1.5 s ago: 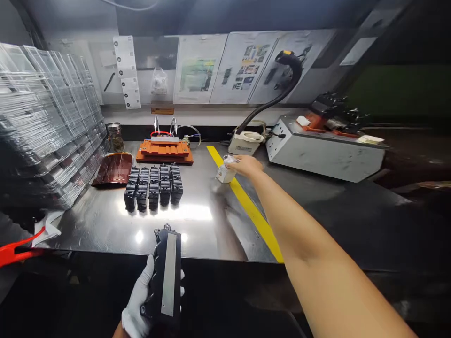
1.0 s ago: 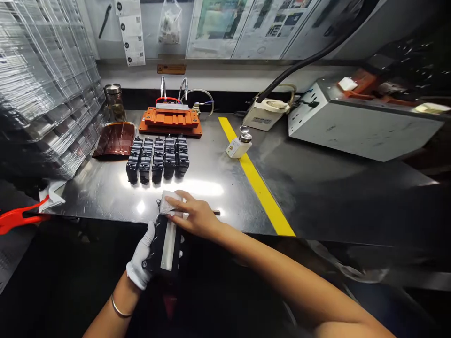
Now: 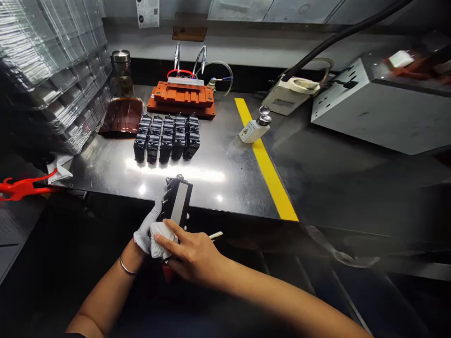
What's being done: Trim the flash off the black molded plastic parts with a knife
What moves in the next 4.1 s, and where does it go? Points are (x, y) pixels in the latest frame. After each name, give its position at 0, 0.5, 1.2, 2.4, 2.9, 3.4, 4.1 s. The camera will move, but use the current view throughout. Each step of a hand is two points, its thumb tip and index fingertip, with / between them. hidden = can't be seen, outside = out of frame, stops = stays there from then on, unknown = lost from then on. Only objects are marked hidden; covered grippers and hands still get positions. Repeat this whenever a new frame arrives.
black molded plastic part: (175, 207) (173, 210) hidden (172, 227) stops
folded white wiping cloth: (161, 239) (189, 181) (203, 169) stops
slim trimming knife: (212, 237) hidden hidden (219, 197) (216, 212) (220, 220) (217, 207)
right hand: (171, 242)/(158, 224) (184, 196)/(184, 181) (208, 170)/(206, 167) (189, 191)/(192, 195) (190, 212)/(195, 214) stops

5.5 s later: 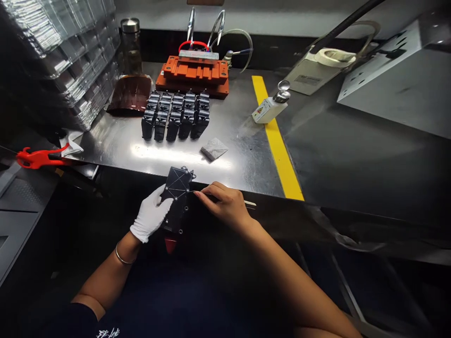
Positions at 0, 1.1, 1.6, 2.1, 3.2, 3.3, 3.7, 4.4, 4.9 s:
black molded plastic part: (177, 200) (183, 226) (163, 206) (156, 219) (150, 206) (149, 205) (137, 194) (128, 216) (115, 203)
slim trimming knife: (223, 198) hidden (205, 209) (180, 238) (204, 218) (208, 222) (193, 220) (171, 218) (186, 229)
left hand: (174, 198)/(170, 184) (172, 237)/(179, 216) (161, 221)/(161, 220) (149, 220)/(151, 204) unknown
right hand: (197, 191)/(201, 197) (195, 213)/(201, 216) (194, 207)/(194, 204) (170, 236)/(167, 228) (185, 216)/(185, 198) (180, 220)/(182, 197) (179, 211)/(178, 198) (174, 218)/(169, 215) (179, 230)/(177, 226)

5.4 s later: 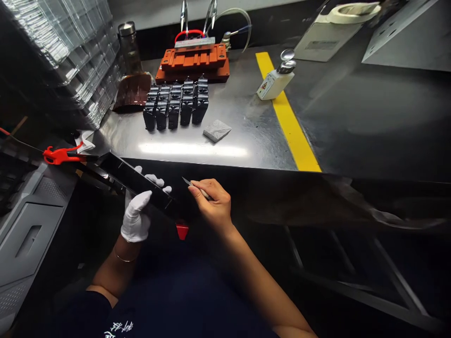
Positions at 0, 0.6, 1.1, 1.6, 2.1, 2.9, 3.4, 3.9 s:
black molded plastic part: (137, 184) (159, 189) (166, 205) (166, 219) (161, 223) (174, 220) (171, 224) (180, 199)
slim trimming knife: (199, 190) (187, 209) (195, 183) (203, 174) (217, 185) (205, 182) (217, 198) (200, 182)
left hand: (152, 190)/(141, 171) (161, 185)/(160, 177) (172, 203)/(169, 186) (167, 218)/(178, 205) (161, 214)/(176, 201) (173, 223)/(181, 204) (177, 222)/(181, 198) (190, 216)/(178, 189)
right hand: (191, 188)/(188, 185) (182, 210)/(178, 207) (187, 182)/(185, 181) (195, 172)/(195, 174) (202, 191)/(199, 188) (196, 180)/(191, 186) (192, 191)/(191, 197) (191, 183)/(198, 192)

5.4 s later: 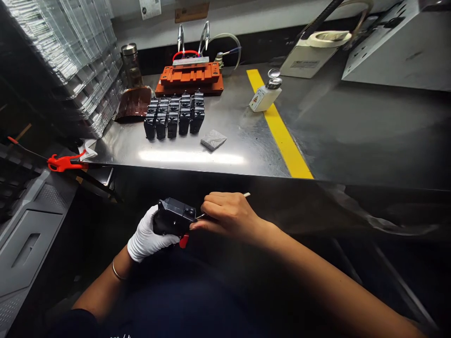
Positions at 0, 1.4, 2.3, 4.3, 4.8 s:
black molded plastic part: (175, 219) (169, 225) (173, 230) hidden (167, 212)
slim trimming knife: (222, 207) (219, 225) (213, 214) hidden hidden
left hand: (176, 237)/(163, 205) (163, 228)/(171, 220) (168, 232)/(174, 218) unknown
right hand: (190, 226)/(212, 221) (198, 231)/(230, 237) (190, 249)/(207, 229) unknown

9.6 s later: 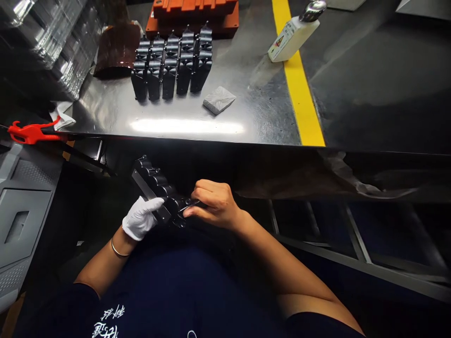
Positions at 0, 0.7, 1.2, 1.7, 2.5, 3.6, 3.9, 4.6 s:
black molded plastic part: (159, 192) (163, 192) (166, 198) (169, 200) (150, 184) (158, 189) stops
slim trimming knife: (196, 203) (199, 185) (217, 180) (214, 188) (190, 182) (193, 191) stops
left hand: (164, 199)/(168, 186) (160, 193)/(171, 185) (159, 192)/(166, 185) (162, 196)/(169, 189) (149, 187)/(158, 171) (154, 187)/(165, 175) (154, 187)/(168, 176) (159, 186)/(167, 184)
right hand: (182, 214)/(198, 206) (197, 185)/(195, 193) (190, 187)/(202, 192) (195, 198)/(209, 204) (186, 182)/(180, 185) (187, 191)/(183, 196) stops

